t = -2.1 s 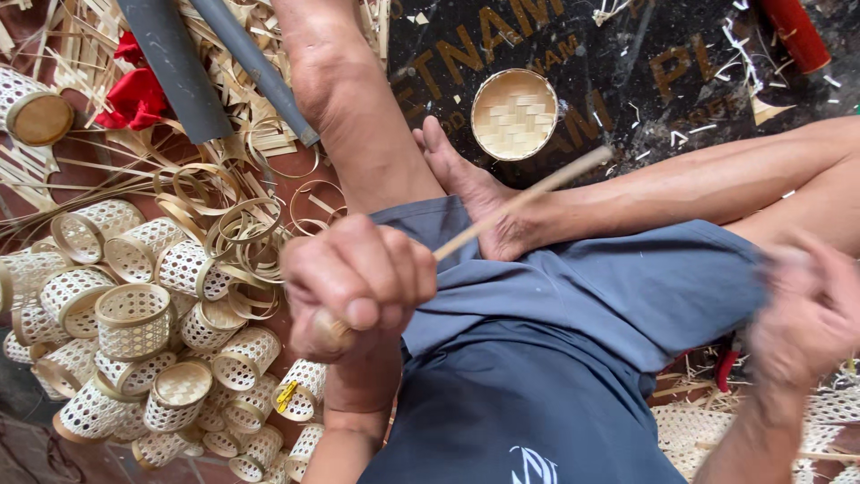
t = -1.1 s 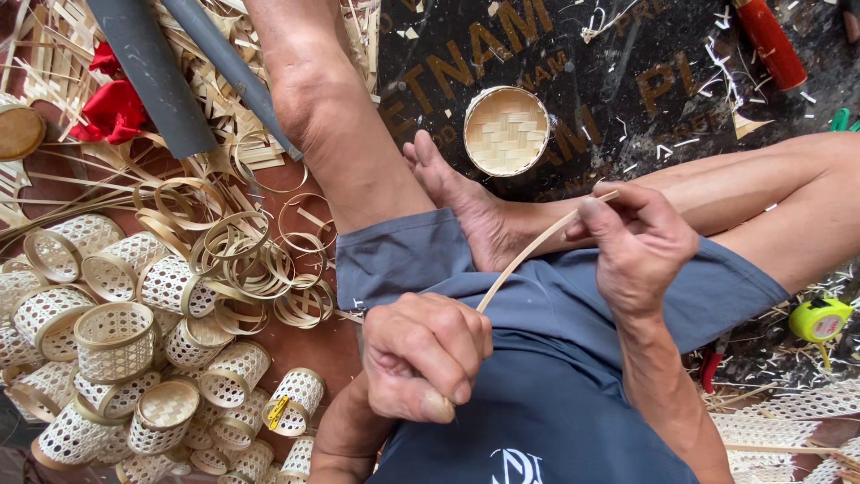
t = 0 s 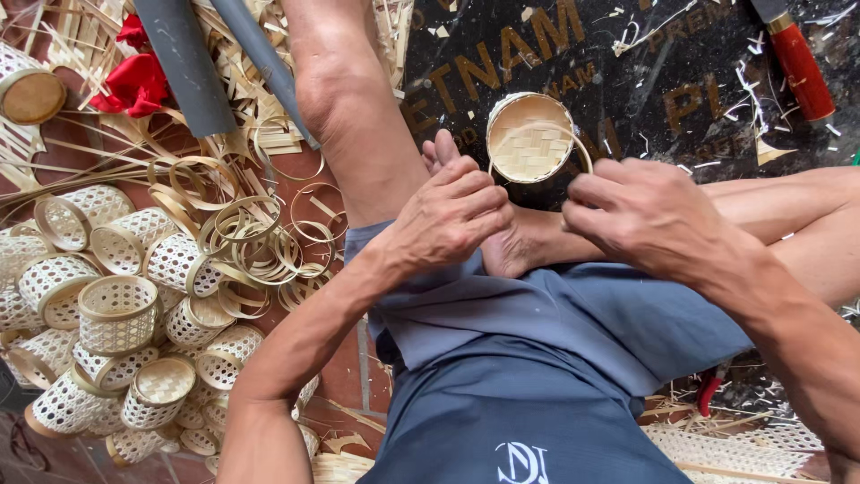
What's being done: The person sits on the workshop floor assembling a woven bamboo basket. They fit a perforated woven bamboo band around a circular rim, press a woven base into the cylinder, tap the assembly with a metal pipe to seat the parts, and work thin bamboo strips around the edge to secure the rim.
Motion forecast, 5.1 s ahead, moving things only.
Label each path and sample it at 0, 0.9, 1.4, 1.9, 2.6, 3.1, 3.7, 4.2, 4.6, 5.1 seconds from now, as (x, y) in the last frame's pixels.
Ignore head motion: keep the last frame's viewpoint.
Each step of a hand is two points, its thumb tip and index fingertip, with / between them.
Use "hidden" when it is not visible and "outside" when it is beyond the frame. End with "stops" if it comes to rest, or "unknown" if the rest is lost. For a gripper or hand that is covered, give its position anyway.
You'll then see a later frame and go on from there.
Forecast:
small woven bamboo basket: (529, 137) (533, 128) (527, 125) (520, 124) (519, 120) (517, 111) (524, 112) (522, 111) (525, 113) (526, 116)
thin bamboo strip: (540, 122) (535, 92) (526, 93) (517, 89) (520, 84) (516, 74) (524, 78) (518, 75) (523, 76) (527, 78)
left hand: (495, 229)/(510, 212) (529, 176)/(528, 163) (530, 179)/(524, 163) (506, 176)/(508, 162) (491, 174)/(500, 157) (488, 168)/(499, 146) (491, 170)/(507, 144) (492, 169)/(504, 141) (493, 169)/(508, 144) (495, 172)/(508, 148)
right hand: (586, 233)/(583, 219) (568, 197)/(563, 185) (559, 191)/(552, 181) (536, 181)/(541, 177) (528, 170)/(524, 159) (521, 150)/(511, 132) (523, 151)/(523, 148) (542, 164)/(526, 151) (539, 166)/(528, 151) (547, 168)/(531, 151)

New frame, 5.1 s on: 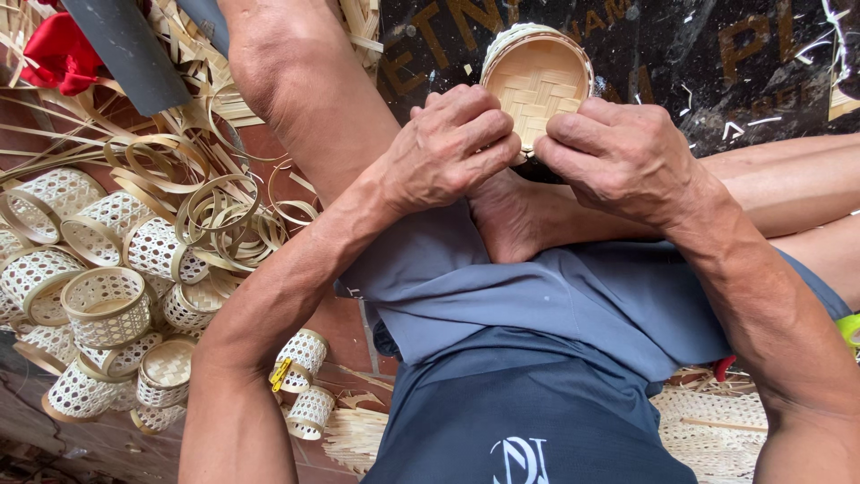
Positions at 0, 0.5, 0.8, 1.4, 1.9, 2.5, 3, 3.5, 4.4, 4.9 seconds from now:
small woven bamboo basket: (537, 83) (537, 83) (536, 81) (528, 80) (527, 80) (524, 78) (513, 81) (508, 92) (521, 146) (532, 146)
thin bamboo strip: (539, 40) (539, 38) (539, 38) (531, 38) (530, 38) (526, 39) (513, 43) hidden hidden hidden
left hand: (497, 170)/(513, 142) (512, 157)/(505, 148) (520, 150)/(507, 144) (511, 139)/(511, 134) (515, 139)/(521, 131) (506, 143)/(518, 137) (517, 153)/(524, 135) (530, 147)/(525, 110) (508, 113)/(508, 97) (510, 131)/(500, 117)
right hand: (564, 161)/(543, 142) (561, 152)/(558, 147) (551, 145)/(566, 149) (547, 135)/(547, 126) (551, 134)/(548, 128) (558, 139)/(551, 136) (548, 141)/(544, 133) (577, 111)/(585, 90) (543, 110)/(541, 98) (546, 130)/(549, 111)

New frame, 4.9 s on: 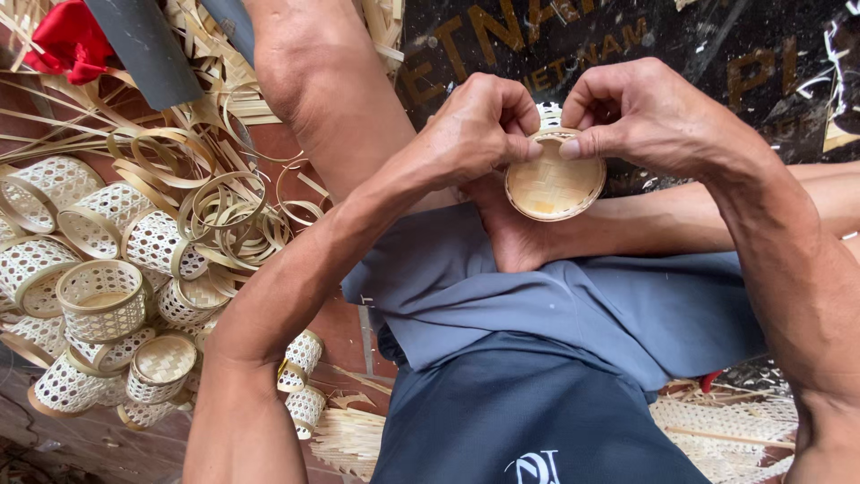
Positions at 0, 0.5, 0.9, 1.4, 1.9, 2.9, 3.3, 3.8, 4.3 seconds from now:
small woven bamboo basket: (554, 167) (567, 182) (565, 205) (563, 193) (561, 203) (578, 198) (584, 203) (688, 202) (619, 157)
left hand: (534, 151)/(525, 137) (543, 150)/(549, 124) (560, 157)/(557, 142) (562, 147)/(556, 139) (561, 148)/(552, 144) (531, 172)/(528, 140) (532, 193)/(526, 166) (547, 204)/(564, 198) (556, 165)/(540, 104)
right hand: (568, 152)/(571, 134) (574, 148)/(578, 127) (584, 157)/(581, 142) (583, 156)/(579, 140) (584, 156)/(578, 144) (619, 181)/(628, 160) (620, 199)/(626, 187) (667, 190)/(712, 155) (643, 159)/(675, 110)

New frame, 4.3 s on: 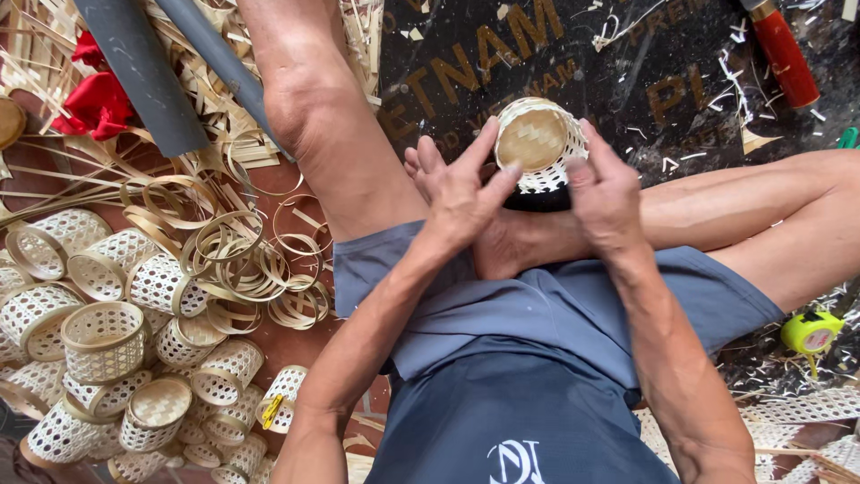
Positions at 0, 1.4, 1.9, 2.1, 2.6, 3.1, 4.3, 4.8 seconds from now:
small woven bamboo basket: (540, 144) (520, 165) (520, 177) (515, 214) (515, 214) (515, 214) (555, 190) (556, 198)
narrow gray pipe: (226, 65) (226, 65) (226, 65) (226, 65) (226, 65) (211, 122) (571, 232) (564, 270)
left hand: (509, 171)/(490, 123) (519, 205)/(517, 170) (503, 203)/(506, 180) (504, 198)/(478, 141) (326, 157)/(307, 124) (251, 134)/(242, 124) (556, 165)/(560, 147) (560, 168)/(563, 152)
right hand: (575, 157)/(595, 117) (545, 186)/(557, 153) (553, 181)/(558, 153) (556, 176)/(589, 126) (588, 165)/(605, 133) (670, 163)/(663, 142) (664, 287)/(634, 262) (619, 286)/(603, 282)

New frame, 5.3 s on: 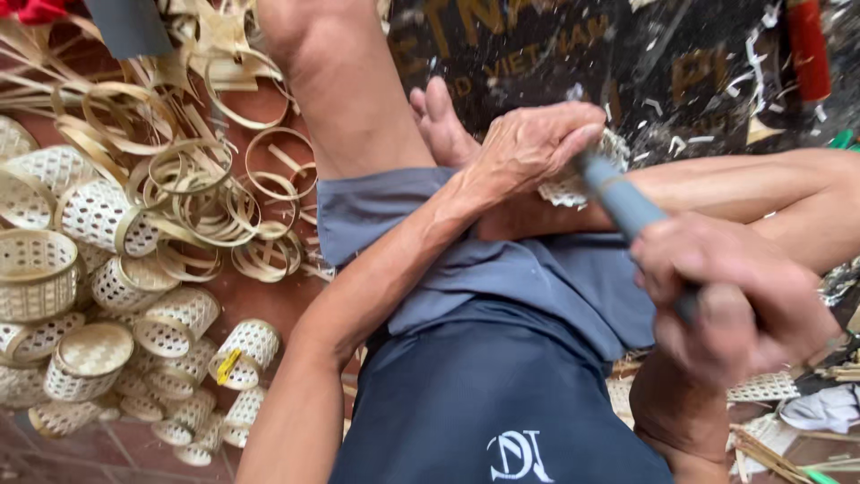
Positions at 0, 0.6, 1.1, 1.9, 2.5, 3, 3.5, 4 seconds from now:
small woven bamboo basket: (586, 164) (575, 169) (596, 168) (628, 166) (615, 174) (614, 171) (667, 160) (692, 157)
narrow gray pipe: (642, 226) (652, 225) (661, 209) (739, 246) (721, 257) (809, 305) (794, 225) (848, 204)
left hand: (595, 131)/(599, 118) (595, 128)/(600, 118) (585, 123)/(603, 109) (609, 112)/(618, 105) (598, 128)/(606, 101) (609, 133)/(629, 112) (610, 144)/(634, 113) (625, 142)/(653, 109)
right hand: (731, 285)/(697, 247) (697, 280)/(697, 248) (718, 283)/(711, 240) (763, 298)/(737, 293) (804, 306)/(749, 302) outside/(858, 451) outside/(850, 279) outside

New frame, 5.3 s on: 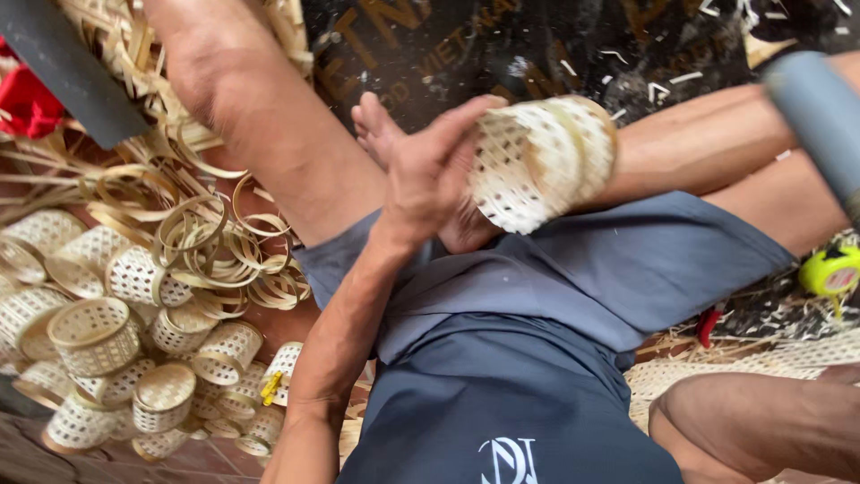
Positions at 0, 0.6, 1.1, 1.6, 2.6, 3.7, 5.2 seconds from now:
small woven bamboo basket: (540, 161) (683, 404) (748, 442) (677, 388) (457, 162) (508, 133) (508, 133)
narrow gray pipe: hidden outside outside (794, 220) (703, 88) stops
thin bamboo strip: hidden hidden hidden hidden hidden (740, 173) (679, 217)
left hand: (475, 136)/(490, 104) (531, 312)/(556, 272) (587, 343)/(612, 305) (483, 387)/(526, 311) (362, 109)/(414, 77) (460, 34)/(452, 53) (501, 201)/(521, 191)

